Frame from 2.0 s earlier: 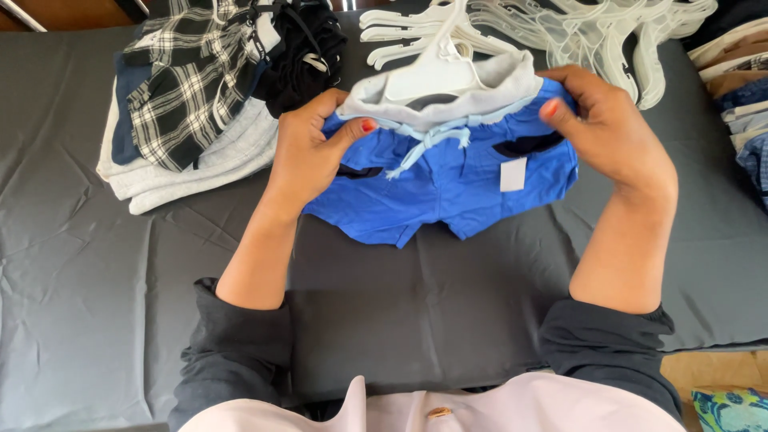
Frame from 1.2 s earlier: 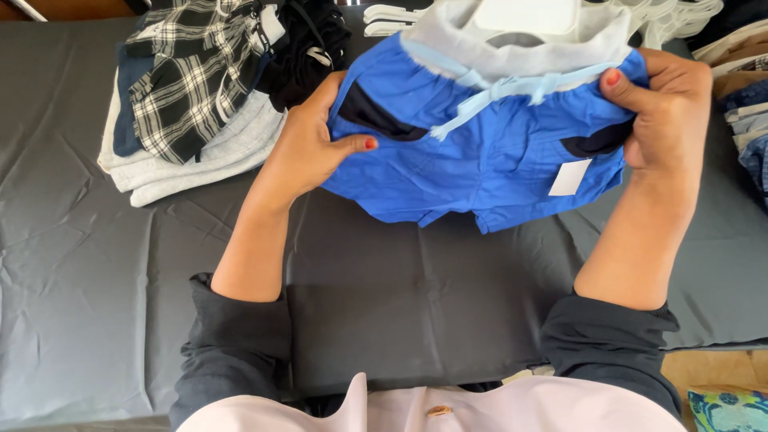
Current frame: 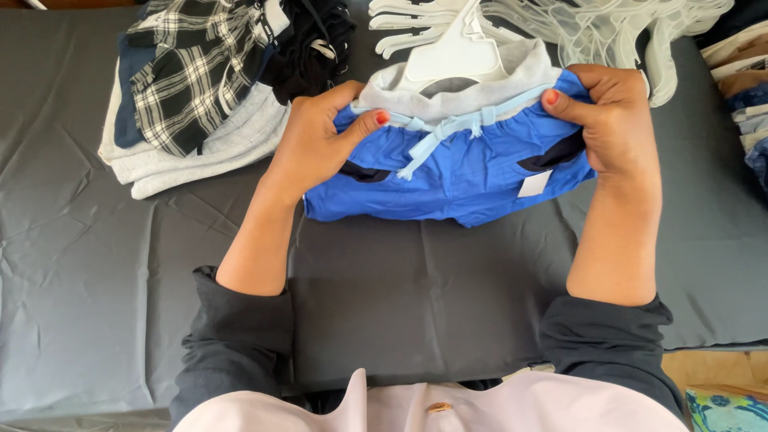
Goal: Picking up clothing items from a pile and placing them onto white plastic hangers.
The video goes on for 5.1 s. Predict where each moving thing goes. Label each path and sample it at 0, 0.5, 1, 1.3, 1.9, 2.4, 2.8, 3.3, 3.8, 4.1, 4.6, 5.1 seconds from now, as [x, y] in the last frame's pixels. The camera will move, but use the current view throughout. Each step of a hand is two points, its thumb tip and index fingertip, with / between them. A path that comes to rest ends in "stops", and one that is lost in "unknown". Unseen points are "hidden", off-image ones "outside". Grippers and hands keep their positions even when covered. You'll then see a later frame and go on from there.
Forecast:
blue shorts on a white plastic hanger: [454, 154] [433, 113] [429, 88] [426, 84] [456, 149] [453, 156] [452, 159] [496, 112] [517, 87] [528, 84] [514, 78] [528, 84]
left hand: [388, 113]/[387, 101] [329, 70]/[329, 66] [294, 50]/[296, 49] [299, 55]/[301, 59] [388, 119]/[385, 109] [380, 106]/[383, 109] [381, 107]/[381, 111] [383, 147]/[379, 84] [368, 97]/[354, 69] [398, 127]/[371, 84] [416, 134]/[402, 129] [427, 150]/[420, 117]
right hand: [538, 94]/[581, 118] [549, 132]/[555, 101] [588, 87]/[630, 45] [581, 79]/[616, 47] [520, 105]/[541, 53] [525, 103]/[558, 115] [510, 101]/[535, 109] [602, 51]/[615, 57] [650, 35]/[653, 36] [648, 37]/[648, 30] [646, 34]/[662, 22] [659, 19]/[682, 6]

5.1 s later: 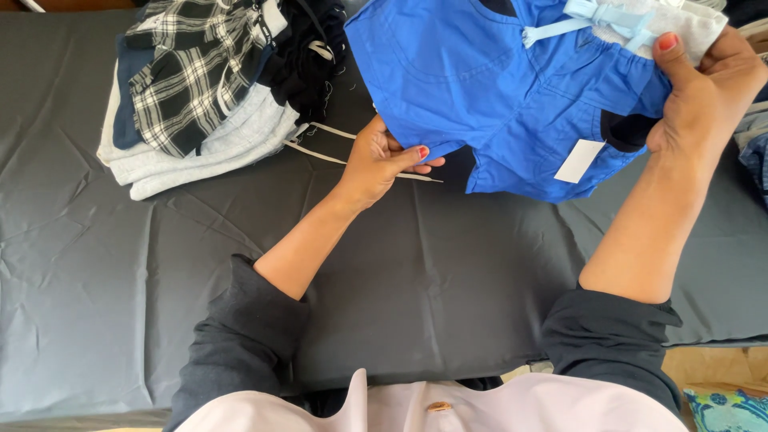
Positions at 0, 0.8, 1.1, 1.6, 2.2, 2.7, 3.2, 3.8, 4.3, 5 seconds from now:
blue shorts on a white plastic hanger: [526, 86] [526, 94] [548, 106] [644, 212] [664, 216] [727, 231] outside outside outside outside
left hand: [427, 151]/[420, 119] [368, 83]/[355, 70] [389, 94]/[380, 83] [460, 192]/[473, 163] [443, 171]/[440, 179] [441, 172]/[441, 177] [442, 173]/[443, 176] [625, 245]/[654, 211] [679, 254]/[703, 219] [683, 259]/[708, 224]
right hand: [653, 23]/[675, 10] [635, 54]/[663, 36] [663, 73]/[689, 66] outside outside outside outside outside outside [743, 271]/[762, 252]

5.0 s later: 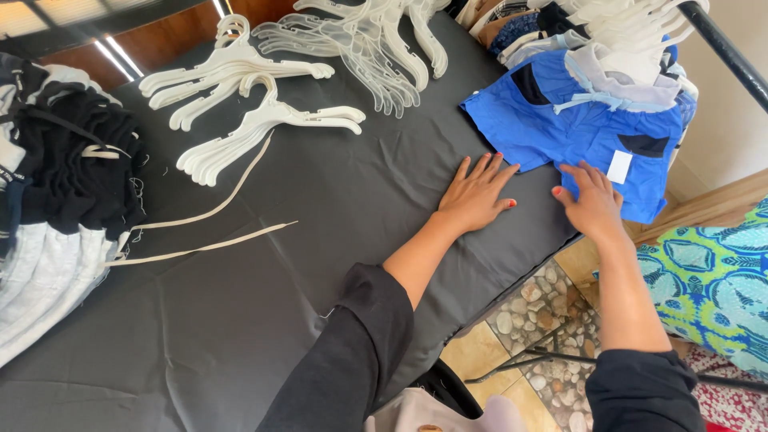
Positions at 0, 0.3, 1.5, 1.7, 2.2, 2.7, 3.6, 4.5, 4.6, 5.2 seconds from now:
blue shorts on a white plastic hanger: [578, 126] [589, 117] [628, 121] [648, 116] [668, 108] [665, 121] [658, 114] [639, 94] [637, 98] [632, 123]
left hand: [515, 200]/[516, 164] [513, 197]/[517, 160] [499, 197]/[500, 167] [502, 198]/[503, 165] [499, 196]/[502, 164] [498, 193]/[503, 166] [500, 195]/[503, 173] [499, 195]/[502, 175] [497, 196]/[501, 175] [478, 197]/[490, 187]
right hand: [557, 187]/[561, 165] [592, 155]/[590, 146] [552, 125]/[537, 108] [564, 111]/[558, 100] [551, 96]/[565, 103] [564, 81]/[558, 87] [582, 58]/[686, 21] [570, 27]/outside [568, 31]/[661, 3] [560, 56]/[649, 25]

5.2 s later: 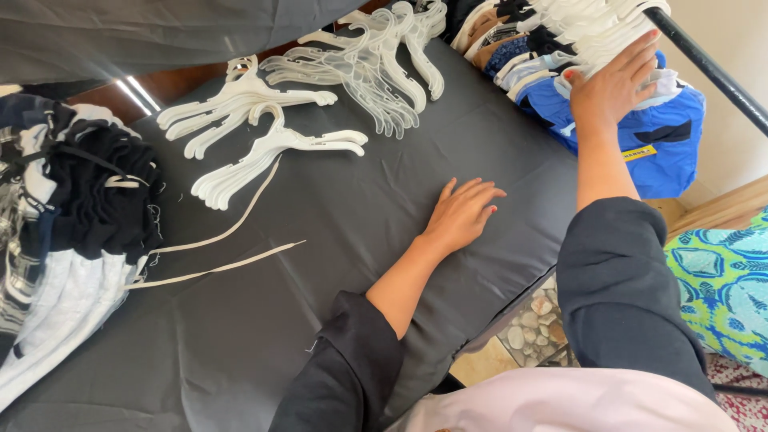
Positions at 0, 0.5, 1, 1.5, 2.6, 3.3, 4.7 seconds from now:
blue shorts on a white plastic hanger: [634, 132] [504, 156] stops
black and white plaid shorts: [18, 222] [18, 222] [18, 222] [18, 222] outside [303, 331] [298, 281]
left hand: [489, 206]/[501, 196] [439, 220]/[448, 205] [336, 274]/[340, 255] [189, 273]/[187, 259] outside/[3, 317] [206, 321]/[193, 305] [337, 321]/[319, 274]
right hand: [569, 69]/[655, 37] [538, 90]/[591, 64] [341, 219]/[331, 181] [298, 279]/[282, 254] [299, 276]/[279, 258] [348, 271]/[324, 224] [312, 270]/[302, 228]

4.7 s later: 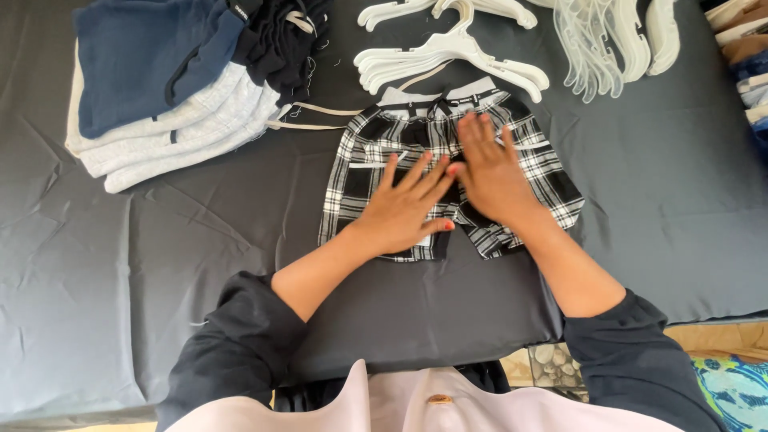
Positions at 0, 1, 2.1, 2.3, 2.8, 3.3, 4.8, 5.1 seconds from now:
left hand: [456, 224]/[457, 173] [397, 233]/[393, 195] [453, 196]/[447, 137] [453, 197]/[447, 137] [455, 197]/[448, 136] [398, 107]/[405, 100] [412, 158]/[419, 121] [410, 157]/[421, 119]
right hand: [446, 167]/[460, 120] [484, 182]/[498, 141] [468, 169]/[472, 132] [509, 183]/[521, 143] [558, 197]/[581, 184] [494, 148]/[511, 132] [400, 236]/[383, 205] [429, 163]/[443, 119]

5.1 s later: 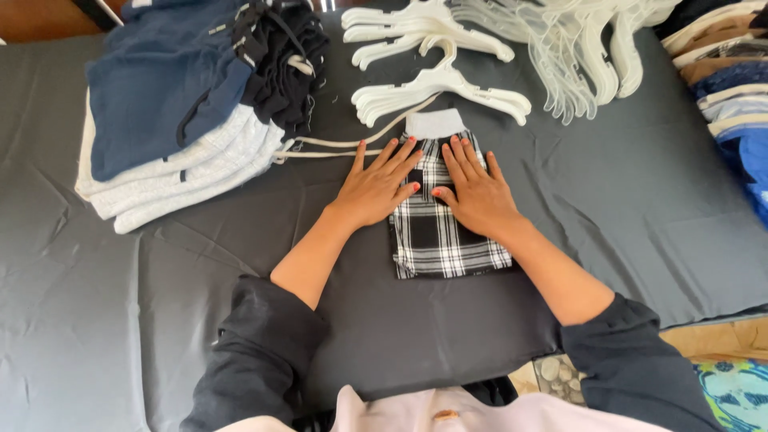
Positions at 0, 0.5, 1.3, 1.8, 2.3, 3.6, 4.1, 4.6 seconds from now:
black and white plaid shorts: [444, 198] [444, 198] [444, 198] [444, 198] [445, 198] [456, 189] [450, 194] [450, 194]
left hand: [415, 186]/[424, 150] [415, 185]/[421, 152] [436, 207]/[432, 167] [438, 209]/[433, 167] [442, 199]/[438, 160] [408, 161]/[375, 113] [446, 225]/[431, 170] [448, 237]/[432, 170]
right hand: [433, 190]/[444, 149] [425, 286]/[413, 237] [435, 188]/[434, 155] [484, 159]/[485, 138] [470, 159]/[461, 151] [490, 156]/[495, 149] [438, 182]/[435, 149] [436, 185]/[446, 151]

